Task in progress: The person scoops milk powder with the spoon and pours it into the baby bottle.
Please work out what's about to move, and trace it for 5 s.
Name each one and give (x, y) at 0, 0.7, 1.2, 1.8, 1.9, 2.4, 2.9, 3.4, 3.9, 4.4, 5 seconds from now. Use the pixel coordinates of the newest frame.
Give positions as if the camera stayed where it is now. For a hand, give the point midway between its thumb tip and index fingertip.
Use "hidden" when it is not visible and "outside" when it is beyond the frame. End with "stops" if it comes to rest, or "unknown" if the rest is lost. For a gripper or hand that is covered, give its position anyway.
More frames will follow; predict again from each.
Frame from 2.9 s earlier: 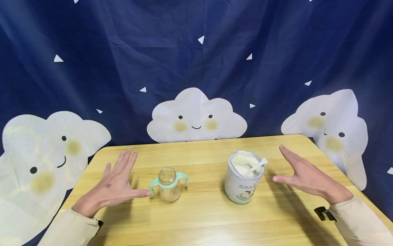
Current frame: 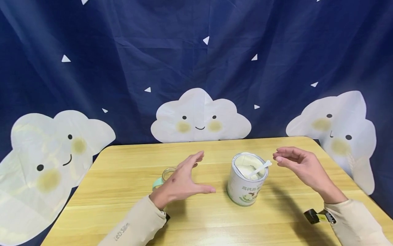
left hand: (209, 169) (226, 174) (236, 174) (244, 172) stops
right hand: (276, 156) (274, 158) (272, 159) (269, 162) (268, 162) (264, 165) (267, 160) (268, 160) (264, 163) (263, 164) (263, 169)

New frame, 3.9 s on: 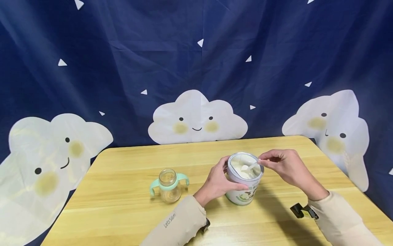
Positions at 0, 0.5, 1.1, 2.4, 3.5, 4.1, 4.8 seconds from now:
right hand: (259, 163) (258, 163) (258, 168) (258, 165) (266, 156) stops

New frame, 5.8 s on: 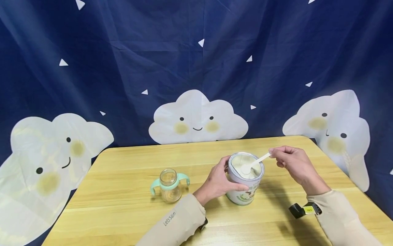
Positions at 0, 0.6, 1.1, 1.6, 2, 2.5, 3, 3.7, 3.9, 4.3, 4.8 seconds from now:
white plastic measuring spoon: (257, 161) (256, 158) (253, 155) (243, 151) (235, 152) (223, 155) (209, 154) (190, 154) (186, 154) (180, 157) (180, 161)
left hand: (240, 171) (234, 169) (223, 165) (206, 163) (193, 165) (177, 167) (170, 171) (166, 176) (166, 177) stops
right hand: (270, 154) (269, 150) (267, 147) (258, 143) (248, 143) (238, 144) (223, 144) (204, 143) (200, 145) (193, 147) (192, 153)

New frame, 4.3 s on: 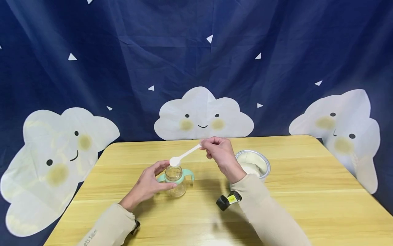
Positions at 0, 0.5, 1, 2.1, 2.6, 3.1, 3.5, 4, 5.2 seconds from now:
white plastic measuring spoon: (187, 154) (186, 158) (185, 163) (185, 164) (184, 164) (186, 164) (185, 165) (185, 164) (188, 159)
right hand: (200, 145) (198, 150) (197, 154) (195, 155) (196, 157) (197, 159) (197, 159) (198, 159) (203, 155)

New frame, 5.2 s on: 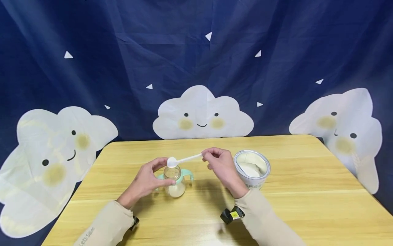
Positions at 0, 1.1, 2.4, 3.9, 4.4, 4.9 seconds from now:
white plastic measuring spoon: (186, 159) (217, 145) (267, 151) (260, 162) (257, 164) (251, 165)
left hand: (171, 171) (193, 163) (227, 175) (244, 170) stops
right hand: (201, 156) (235, 142) (284, 147) (271, 157) (262, 160) (256, 162)

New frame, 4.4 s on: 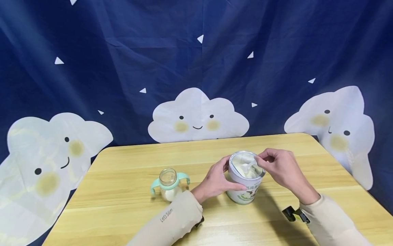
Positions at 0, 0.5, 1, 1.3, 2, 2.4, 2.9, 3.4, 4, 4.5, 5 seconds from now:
white plastic measuring spoon: (252, 165) (247, 167) (245, 170) (248, 167) (253, 164) (254, 164) (256, 167) (256, 164) (259, 158) (259, 155) (254, 152)
left hand: (241, 172) (241, 172) (241, 172) (241, 172) (241, 172) (241, 172) (241, 172) (231, 168) (202, 162) (183, 163) (172, 164)
right hand: (257, 160) (251, 163) (249, 168) (254, 167) (266, 159) (267, 160) (264, 164) (272, 158) (276, 154) (277, 151) (273, 148)

